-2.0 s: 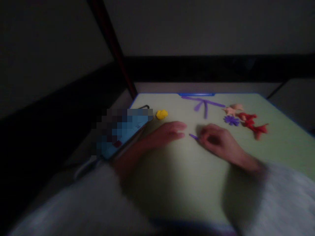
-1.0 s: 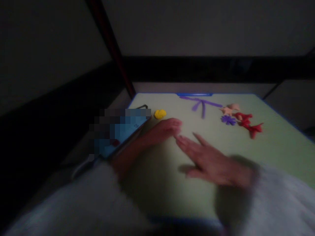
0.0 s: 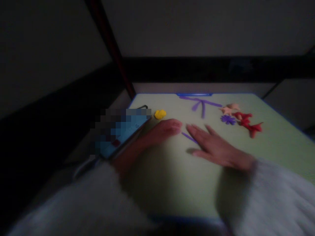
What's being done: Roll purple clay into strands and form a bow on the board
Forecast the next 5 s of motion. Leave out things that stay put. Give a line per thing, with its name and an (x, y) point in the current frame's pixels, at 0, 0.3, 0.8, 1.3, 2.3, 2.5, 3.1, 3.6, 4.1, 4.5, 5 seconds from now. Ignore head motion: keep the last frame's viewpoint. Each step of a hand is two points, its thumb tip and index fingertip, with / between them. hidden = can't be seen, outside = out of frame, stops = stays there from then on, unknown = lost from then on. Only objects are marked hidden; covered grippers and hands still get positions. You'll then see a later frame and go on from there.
small purple clay strand: (190, 138) (193, 131) (197, 132) (201, 135) (196, 135) (192, 137) (187, 129) (187, 129) (186, 130) (186, 130) (189, 133)
left hand: (181, 131)/(183, 128) (181, 129)/(182, 127) (181, 129)/(183, 126) (206, 153)/(203, 128) (195, 150)/(195, 120) (191, 151)/(192, 120) unknown
right hand: (191, 156)/(186, 128) (196, 149)/(190, 125) (205, 140)/(197, 121) (205, 141)/(199, 121) (205, 142)/(198, 122) (205, 143)/(197, 123) (190, 154)/(186, 128) (189, 154)/(185, 129) (188, 157)/(183, 131) (189, 155)/(184, 128) (195, 161)/(188, 132)

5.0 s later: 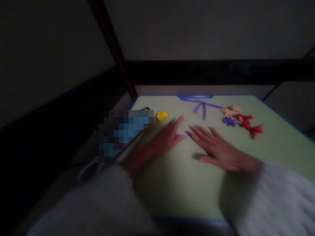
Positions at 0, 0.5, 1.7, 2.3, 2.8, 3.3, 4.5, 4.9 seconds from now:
left hand: (184, 137)/(184, 118) (185, 138)/(184, 120) (185, 138)/(185, 121) (186, 138)/(186, 122) (186, 138)/(187, 122) (186, 139)/(187, 122) (184, 138)/(188, 133) (187, 135)/(187, 136)
right hand: (197, 162)/(189, 134) (198, 162)/(191, 134) (201, 165)/(192, 139) (194, 157)/(188, 135) (191, 155)/(185, 133) (188, 152)/(183, 133) (200, 136)/(201, 139) (196, 137)/(195, 137)

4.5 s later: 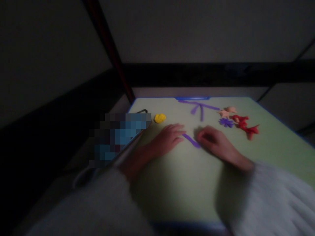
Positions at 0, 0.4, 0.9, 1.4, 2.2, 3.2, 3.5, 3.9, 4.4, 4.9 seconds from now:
left hand: (183, 140)/(187, 135) (185, 137)/(185, 138) (189, 135)/(190, 134) (194, 148)/(197, 141) (195, 145)/(196, 144) (192, 138)/(187, 148) (187, 135)/(182, 145) (186, 141)/(189, 139) (187, 138)/(189, 140) (187, 138)/(188, 139)
right hand: (198, 138)/(199, 141) (194, 139)/(194, 139) (193, 140)/(192, 139) (194, 143)/(199, 148) (194, 144)/(197, 148) (191, 143)/(192, 146) (191, 143)/(189, 142) (198, 153)/(189, 139) stops

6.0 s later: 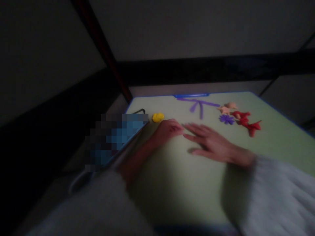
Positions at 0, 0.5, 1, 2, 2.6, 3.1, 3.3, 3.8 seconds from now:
small purple clay strand: (194, 137) (195, 132) (196, 136) (187, 138) (191, 137) (192, 138) (192, 138) (196, 139)
left hand: (184, 133)/(184, 132) (185, 136)/(187, 130) (188, 129)/(189, 130) (183, 137)/(185, 139) (186, 139)/(188, 135) (189, 138)/(191, 138) (189, 137)/(190, 139) (193, 160)/(194, 137)
right hand: (192, 154)/(183, 136) (196, 139)/(189, 129) (201, 130)/(199, 131) (194, 151)/(185, 139) (201, 144)/(192, 136) (200, 146)/(192, 140) (200, 146)/(192, 140) (210, 146)/(198, 137)

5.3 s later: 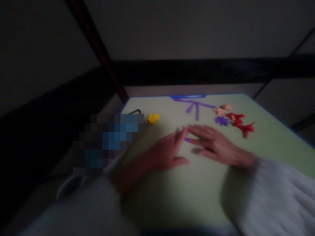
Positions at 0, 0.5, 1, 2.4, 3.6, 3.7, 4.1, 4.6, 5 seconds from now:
left hand: (189, 163)/(190, 130) (189, 163)/(189, 130) (190, 164)/(189, 130) (189, 164)/(190, 136) (185, 160)/(186, 137) (184, 159)/(187, 138) (178, 149)/(181, 131) (179, 139)/(180, 136) (179, 136)/(180, 138)
right hand: (198, 156)/(187, 139) (199, 158)/(187, 136) (202, 155)/(189, 134) (206, 156)/(192, 140) (205, 148)/(193, 133) (205, 148)/(193, 133) (205, 149)/(192, 134) stops

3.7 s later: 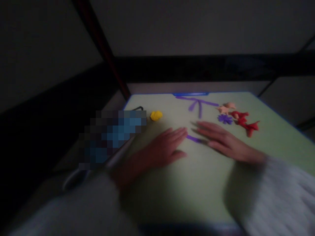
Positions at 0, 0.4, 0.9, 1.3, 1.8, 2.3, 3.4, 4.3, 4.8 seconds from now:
small purple clay strand: (193, 138) (191, 139) (191, 138) (192, 139) (191, 139) (190, 138) (191, 138) (187, 134) (191, 136)
left hand: (186, 156)/(188, 136) (179, 147)/(183, 129) (180, 137)/(181, 134) (180, 134)/(181, 136) (178, 134)/(179, 135) (178, 136)/(180, 133) (178, 134)/(180, 135) (185, 132)/(185, 133) (187, 134)/(184, 141)
right hand: (207, 147)/(194, 131) (207, 147)/(194, 132) (205, 148)/(193, 133) (205, 147)/(193, 134) (205, 147)/(194, 134) (204, 146)/(192, 134) (201, 148)/(190, 136) (190, 138)/(184, 132) (187, 140)/(189, 141)

